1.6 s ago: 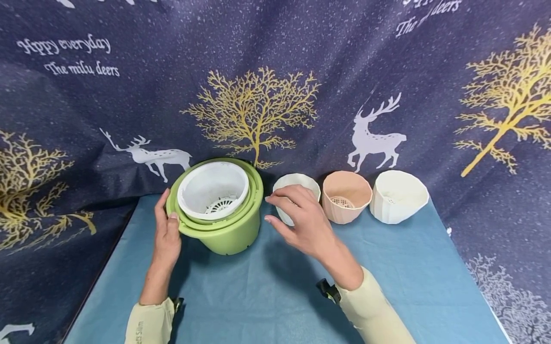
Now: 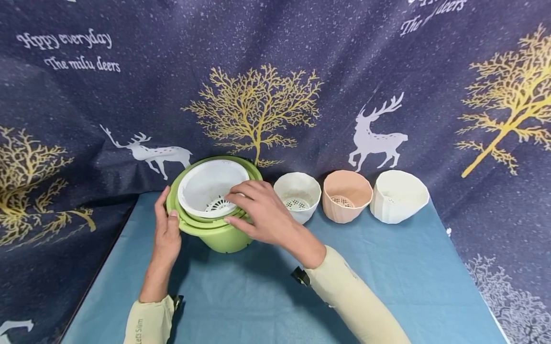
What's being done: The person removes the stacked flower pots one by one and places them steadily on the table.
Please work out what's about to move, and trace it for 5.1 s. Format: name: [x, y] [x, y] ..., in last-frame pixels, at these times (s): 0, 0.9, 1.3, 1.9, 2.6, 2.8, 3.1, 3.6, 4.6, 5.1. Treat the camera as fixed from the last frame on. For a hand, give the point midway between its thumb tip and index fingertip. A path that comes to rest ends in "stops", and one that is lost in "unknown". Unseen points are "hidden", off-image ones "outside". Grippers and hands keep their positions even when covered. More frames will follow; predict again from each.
white round plastic flower pot: [214, 189] [214, 189] [213, 189] [213, 189] [214, 189] [214, 188] [213, 187] [211, 185] [210, 181] [210, 177]

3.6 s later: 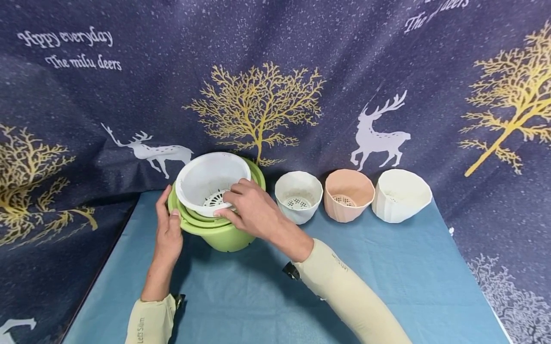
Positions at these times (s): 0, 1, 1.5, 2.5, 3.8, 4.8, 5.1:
white round plastic flower pot: [213, 184] [211, 180] [211, 176] [212, 171] [258, 183] [277, 201] [284, 207]
right hand: [221, 212] [219, 206] [219, 204] [222, 203] [267, 222] [287, 245] [297, 251]

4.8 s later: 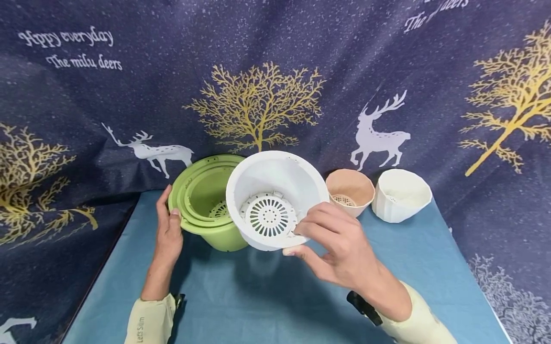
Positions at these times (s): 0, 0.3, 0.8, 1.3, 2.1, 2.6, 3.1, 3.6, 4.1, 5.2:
white round plastic flower pot: [276, 201] [284, 206] [295, 220] [294, 234] [293, 243] [289, 251] stops
right hand: [287, 244] [296, 250] [308, 264] [307, 274] [306, 278] [303, 285] [303, 283] [300, 283] [297, 257] [273, 226]

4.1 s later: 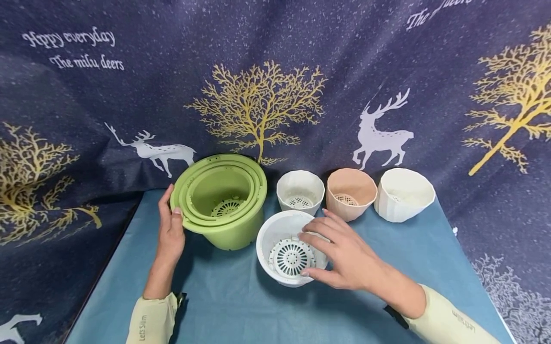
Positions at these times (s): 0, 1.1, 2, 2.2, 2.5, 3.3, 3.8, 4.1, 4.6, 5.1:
right hand: [298, 256] [274, 226] [250, 211] [246, 210] [241, 208] [234, 212] [234, 215] stops

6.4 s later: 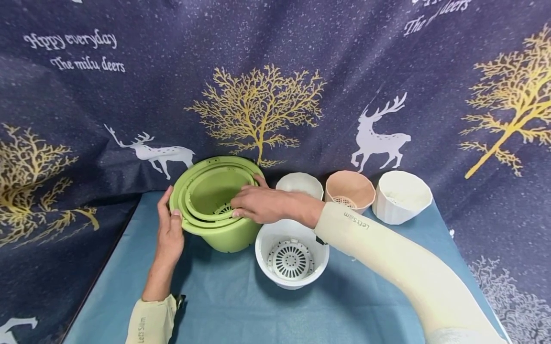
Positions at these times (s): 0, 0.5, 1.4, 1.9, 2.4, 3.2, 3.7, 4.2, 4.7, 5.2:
small green plastic flower pot: [220, 192] [220, 189] [217, 185] [216, 182] [215, 177] [217, 173] [224, 171] [237, 169] [255, 166] [278, 171]
right hand: [236, 217] [234, 215] [233, 210] [234, 205] [235, 200] [241, 197] [248, 194] [264, 196] [283, 197] [304, 206]

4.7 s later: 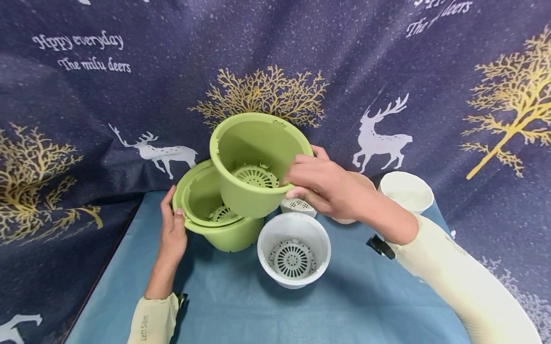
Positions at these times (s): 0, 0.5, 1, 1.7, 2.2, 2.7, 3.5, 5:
small green plastic flower pot: [259, 165] [281, 170] [301, 175] [323, 184] [343, 189] [363, 195] [382, 212] [378, 239]
right hand: [286, 196] [307, 204] [325, 214] [349, 224] [367, 233] [385, 241] [403, 257] [391, 281]

